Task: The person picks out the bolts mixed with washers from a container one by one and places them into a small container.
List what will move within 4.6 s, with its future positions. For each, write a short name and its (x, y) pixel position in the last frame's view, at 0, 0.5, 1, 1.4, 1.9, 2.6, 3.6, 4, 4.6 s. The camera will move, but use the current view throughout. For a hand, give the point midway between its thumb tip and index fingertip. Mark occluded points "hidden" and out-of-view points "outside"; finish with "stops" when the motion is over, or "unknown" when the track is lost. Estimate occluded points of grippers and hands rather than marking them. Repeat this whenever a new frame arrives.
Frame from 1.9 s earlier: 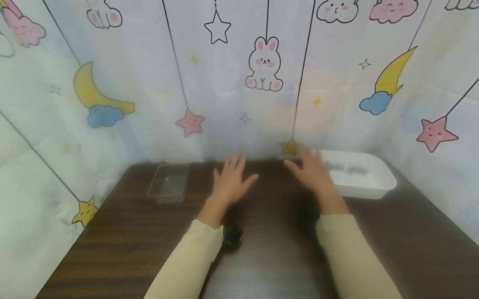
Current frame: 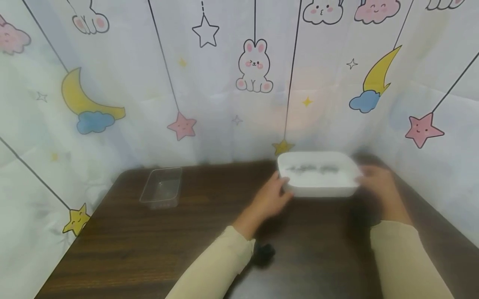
white plastic tub: (320, 174) (298, 174) (283, 175) (274, 177) (268, 178) stops
left hand: (293, 185) (274, 187) (259, 191) (250, 195) (243, 196) (238, 187) (172, 203) (177, 205) (182, 203)

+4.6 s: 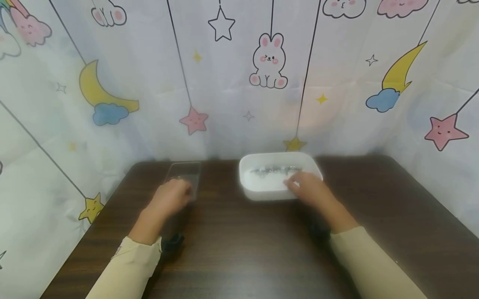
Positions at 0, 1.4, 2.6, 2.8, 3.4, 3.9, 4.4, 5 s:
left hand: (193, 197) (252, 181) stops

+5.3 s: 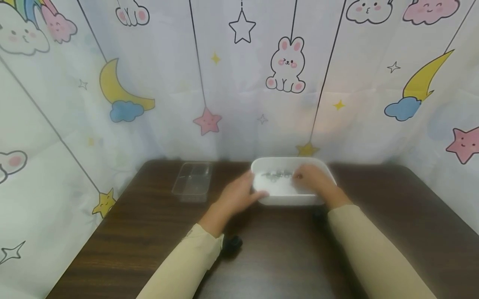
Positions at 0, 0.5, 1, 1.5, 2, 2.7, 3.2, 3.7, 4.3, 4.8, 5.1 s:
small clear plastic container: (193, 182) (193, 182) (193, 182) (193, 182) (193, 182) (193, 182) (193, 182) (201, 182) (206, 183) stops
small metal bolt: hidden (294, 174) (290, 170) (284, 167) (266, 163) (225, 163) (208, 174) (206, 183) (207, 191) (209, 191) hidden
left hand: (265, 184) (265, 184) (265, 182) (263, 180) (244, 173) (197, 172) (185, 181) (193, 185) (197, 186) unknown
right hand: (298, 180) (295, 176) (292, 170) (287, 165) (267, 163) (226, 167) (209, 177) (208, 187) (209, 194) stops

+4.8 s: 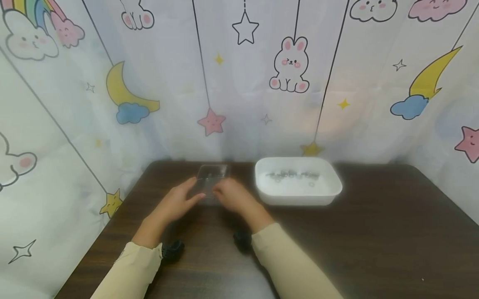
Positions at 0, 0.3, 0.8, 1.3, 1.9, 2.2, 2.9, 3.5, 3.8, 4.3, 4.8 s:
right hand: (214, 195) (214, 195) (214, 195) (214, 195) (221, 180) (232, 167) (273, 159) (274, 166) (275, 177) (272, 185) (272, 183)

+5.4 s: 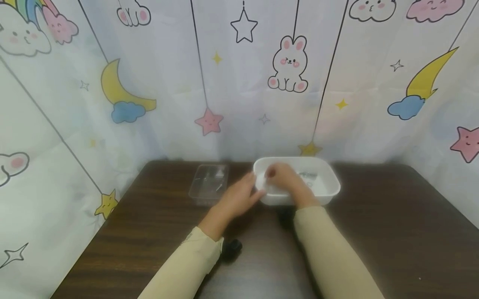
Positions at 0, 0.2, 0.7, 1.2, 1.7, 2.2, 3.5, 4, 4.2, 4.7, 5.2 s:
small metal bolt: (266, 177) (267, 176) (267, 174) (267, 171) (264, 170) (261, 167) (218, 179) (215, 187) (213, 190) (213, 192) (214, 194)
left hand: (263, 185) (264, 184) (264, 183) (263, 183) (263, 182) (252, 176) (201, 183) stops
right hand: (269, 179) (269, 177) (268, 171) (269, 167) (267, 168) (263, 164) (219, 182) (216, 191) (216, 192) stops

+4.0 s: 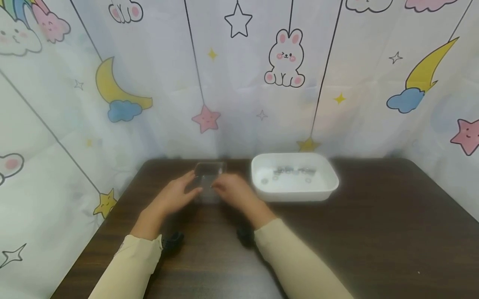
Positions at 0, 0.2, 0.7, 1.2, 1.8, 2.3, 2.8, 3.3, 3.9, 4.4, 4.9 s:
right hand: (213, 189) (213, 190) (213, 192) (213, 193) (213, 193) (212, 193) (213, 192) (213, 190) (240, 159) (270, 150) (279, 162)

